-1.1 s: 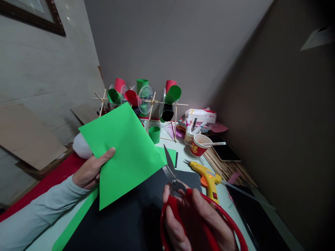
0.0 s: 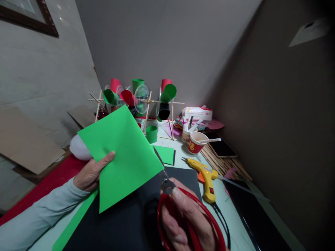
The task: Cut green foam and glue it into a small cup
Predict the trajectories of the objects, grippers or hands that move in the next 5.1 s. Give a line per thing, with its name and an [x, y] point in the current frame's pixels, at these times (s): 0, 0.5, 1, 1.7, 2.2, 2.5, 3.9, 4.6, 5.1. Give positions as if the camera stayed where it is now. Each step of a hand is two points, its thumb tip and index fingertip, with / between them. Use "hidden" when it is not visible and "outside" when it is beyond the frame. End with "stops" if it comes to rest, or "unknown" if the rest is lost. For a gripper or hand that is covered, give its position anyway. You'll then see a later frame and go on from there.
green foam sheet: [122, 155] [126, 159] [127, 163] [127, 164] [128, 168] [128, 168] hidden [144, 183] [139, 185]
red-handled scissors: [174, 197] [176, 197] [176, 197] [177, 193] [179, 193] [179, 193] [193, 181] [195, 174] [185, 175]
left hand: [118, 152]/[119, 147] [121, 155]/[122, 152] [122, 156]/[123, 152] stops
right hand: [173, 185]/[166, 206] [178, 183]/[166, 202] [176, 182]/[165, 197] [176, 180]/[166, 194] [177, 179]/[165, 189] [176, 178]/[166, 186] [186, 167]/[177, 166] [174, 178]/[184, 163] [167, 178]/[176, 166]

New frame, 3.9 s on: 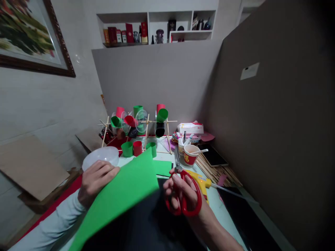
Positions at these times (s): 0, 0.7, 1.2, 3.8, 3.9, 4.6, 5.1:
green foam sheet: hidden [144, 189] [140, 192] [120, 157] stops
red-handled scissors: [181, 184] [182, 178] [175, 180] [162, 194] [162, 194] [163, 195] [166, 196]
right hand: [173, 172]/[170, 174] [166, 182]/[174, 170] [161, 182]/[169, 174] [168, 187]/[154, 202] stops

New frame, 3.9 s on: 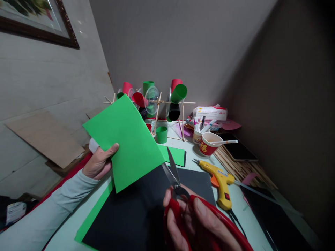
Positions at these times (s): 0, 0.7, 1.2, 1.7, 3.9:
green foam sheet: [127, 141] [129, 142] [126, 143] [125, 143] [138, 163]
left hand: [121, 141]/[119, 130] [126, 148]/[125, 140] [126, 151]/[110, 166] [126, 151]/[109, 166] [130, 159]/[130, 145]
right hand: [194, 194]/[170, 205] [194, 196]/[171, 207] [193, 191]/[172, 203] [186, 190]/[171, 212] [185, 187]/[174, 196]

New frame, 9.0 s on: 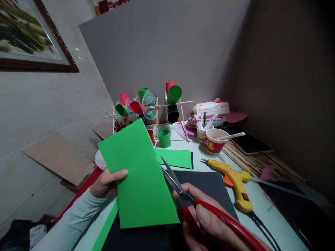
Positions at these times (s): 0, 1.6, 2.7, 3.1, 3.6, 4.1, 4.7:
green foam sheet: [139, 178] [146, 183] [145, 184] [145, 183] [145, 184] [146, 182] [144, 180]
left hand: [128, 170]/[130, 151] [139, 172]/[136, 157] [138, 171]/[136, 156] [137, 171]/[135, 156] [137, 172]/[137, 157] [137, 172]/[135, 156] [134, 171]/[135, 156]

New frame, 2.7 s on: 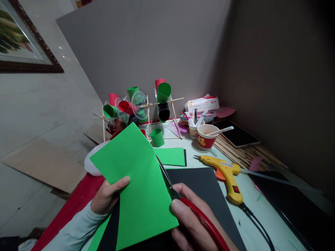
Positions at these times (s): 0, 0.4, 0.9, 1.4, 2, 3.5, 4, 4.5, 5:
green foam sheet: [138, 186] [138, 185] [138, 186] [139, 184] [136, 183] [139, 195] [144, 197] [148, 196] [145, 200]
red-handled scissors: [181, 201] [182, 202] [181, 201] [182, 199] [179, 202] [188, 190] [186, 194] [188, 192] [194, 189]
left hand: [130, 174]/[128, 158] [129, 174]/[127, 158] [128, 175]/[129, 159] [128, 175]/[127, 158] [124, 174]/[127, 158] [129, 188]/[135, 167] [134, 186]/[137, 171] [136, 180]/[139, 168] [137, 178]/[139, 168]
right hand: [173, 194]/[164, 203] [178, 195]/[163, 200] [172, 197]/[164, 202] [174, 194]/[165, 204] [171, 202]/[166, 200] [180, 186]/[172, 183] [161, 203]/[173, 181] [168, 199]/[177, 169] [167, 203]/[174, 168]

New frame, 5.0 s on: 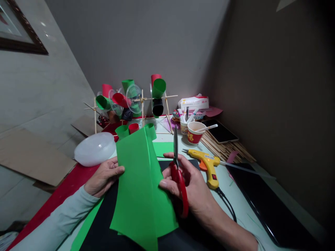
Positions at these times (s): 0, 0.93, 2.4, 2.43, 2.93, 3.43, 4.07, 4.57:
green foam sheet: [135, 185] [114, 165] [134, 200] [133, 199] [110, 180] [87, 138] [100, 142] [133, 169]
green foam sheet: [163, 206] [153, 191] [163, 225] [140, 219] stops
red-handled scissors: [178, 174] [184, 162] [163, 176] [164, 176] [169, 171] [169, 168] [162, 179] hidden
left hand: [128, 167]/[131, 158] [115, 162]/[117, 152] [127, 167]/[128, 155] [126, 167]/[128, 155] [104, 154]/[101, 149] [64, 148]/[59, 138] [85, 158]/[88, 140] [107, 178]/[116, 167]
right hand: [155, 184]/[163, 157] [171, 164]/[177, 151] [160, 182]/[160, 166] [160, 182]/[159, 165] [168, 178]/[164, 164] [177, 178]/[167, 166] [168, 172]/[164, 163] unknown

